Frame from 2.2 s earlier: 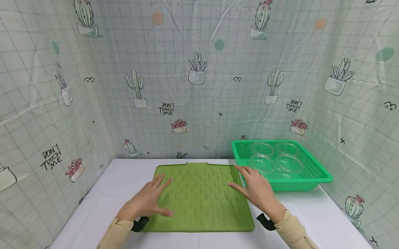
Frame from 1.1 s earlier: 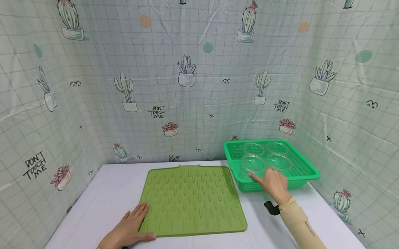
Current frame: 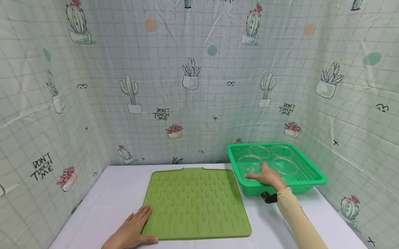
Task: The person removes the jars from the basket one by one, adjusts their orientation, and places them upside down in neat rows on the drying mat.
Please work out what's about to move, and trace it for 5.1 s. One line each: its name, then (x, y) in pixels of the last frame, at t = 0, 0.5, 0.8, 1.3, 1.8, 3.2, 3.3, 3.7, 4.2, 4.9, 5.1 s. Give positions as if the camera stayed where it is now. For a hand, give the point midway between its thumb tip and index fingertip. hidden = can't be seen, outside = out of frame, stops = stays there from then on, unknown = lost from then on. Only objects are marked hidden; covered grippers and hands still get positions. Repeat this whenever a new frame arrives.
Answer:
clear plastic jar: (250, 168) (248, 167) (251, 163) (252, 156) (243, 155) (219, 165) (217, 166) (212, 170) (207, 174) (198, 174) (197, 170)
right hand: (255, 168) (253, 167) (256, 164) (256, 155) (246, 153) (223, 165) (220, 166) (215, 168) (210, 171) (205, 172) (211, 165)

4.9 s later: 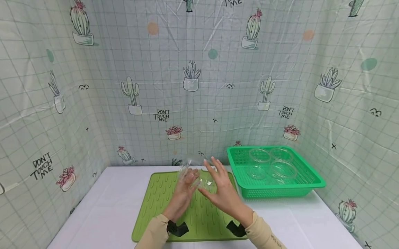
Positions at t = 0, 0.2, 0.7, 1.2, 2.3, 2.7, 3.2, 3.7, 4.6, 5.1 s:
clear plastic jar: (198, 176) (196, 171) (195, 170) (196, 173) (196, 168) (191, 166) (182, 166) (176, 172) (167, 178) (167, 178)
left hand: (193, 169) (192, 169) (190, 168) (192, 170) (171, 182) (158, 202) (157, 222) stops
right hand: (204, 174) (211, 167) (223, 164) (210, 176) (211, 161) (208, 158) (192, 157) (182, 161) (173, 167) (175, 169)

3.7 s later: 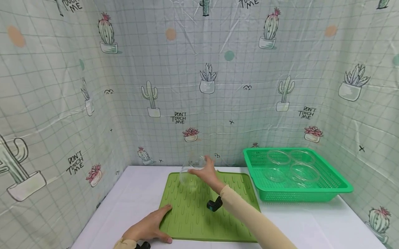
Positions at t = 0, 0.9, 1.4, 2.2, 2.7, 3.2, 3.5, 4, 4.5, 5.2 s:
clear plastic jar: (193, 172) (184, 178) stops
clear plastic jar: (304, 178) (304, 178) (304, 178) (304, 178) (304, 178) (304, 178) (304, 178) (304, 178) (291, 172) (287, 171)
right hand: (198, 161) (190, 167) (192, 169) (237, 177) (291, 175) (316, 178) (309, 187) (302, 181) (295, 168) (292, 168)

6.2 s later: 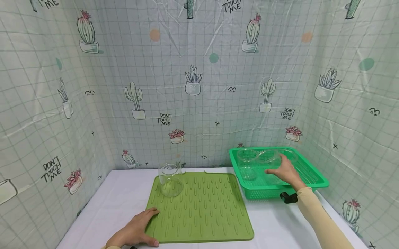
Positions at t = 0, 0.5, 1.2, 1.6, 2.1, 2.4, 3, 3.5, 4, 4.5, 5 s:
clear plastic jar: (270, 165) (262, 163) (243, 161) (233, 165) (224, 167) (218, 170) (215, 170) (215, 168) stops
right hand: (272, 161) (267, 159) (245, 161) (235, 165) (227, 166) (221, 169) (217, 170) (221, 159) (238, 156) (226, 167) (226, 162)

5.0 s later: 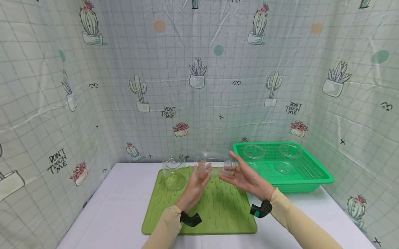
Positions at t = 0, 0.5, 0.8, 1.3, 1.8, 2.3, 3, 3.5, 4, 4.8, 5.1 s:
clear plastic jar: (216, 163) (216, 161) (218, 160) (215, 161) (209, 169) (205, 172) stops
left hand: (207, 164) (198, 177) (184, 198) (170, 211) (169, 213) stops
right hand: (230, 157) (228, 152) (230, 151) (226, 150) (213, 157) (206, 160) (210, 158) (233, 152) (266, 152) (256, 159) (256, 156)

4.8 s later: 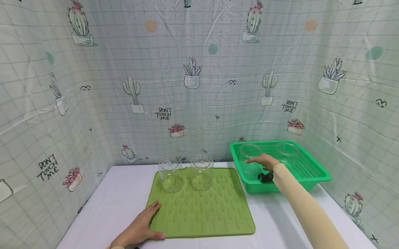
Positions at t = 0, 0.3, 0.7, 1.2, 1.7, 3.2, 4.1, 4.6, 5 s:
clear plastic jar: (251, 160) (250, 159) (246, 158) (249, 157) (259, 151) (209, 167) (205, 176) (202, 172) (200, 173)
right hand: (253, 159) (253, 156) (249, 153) (252, 152) (260, 145) (209, 163) (203, 167) (225, 145) (222, 168)

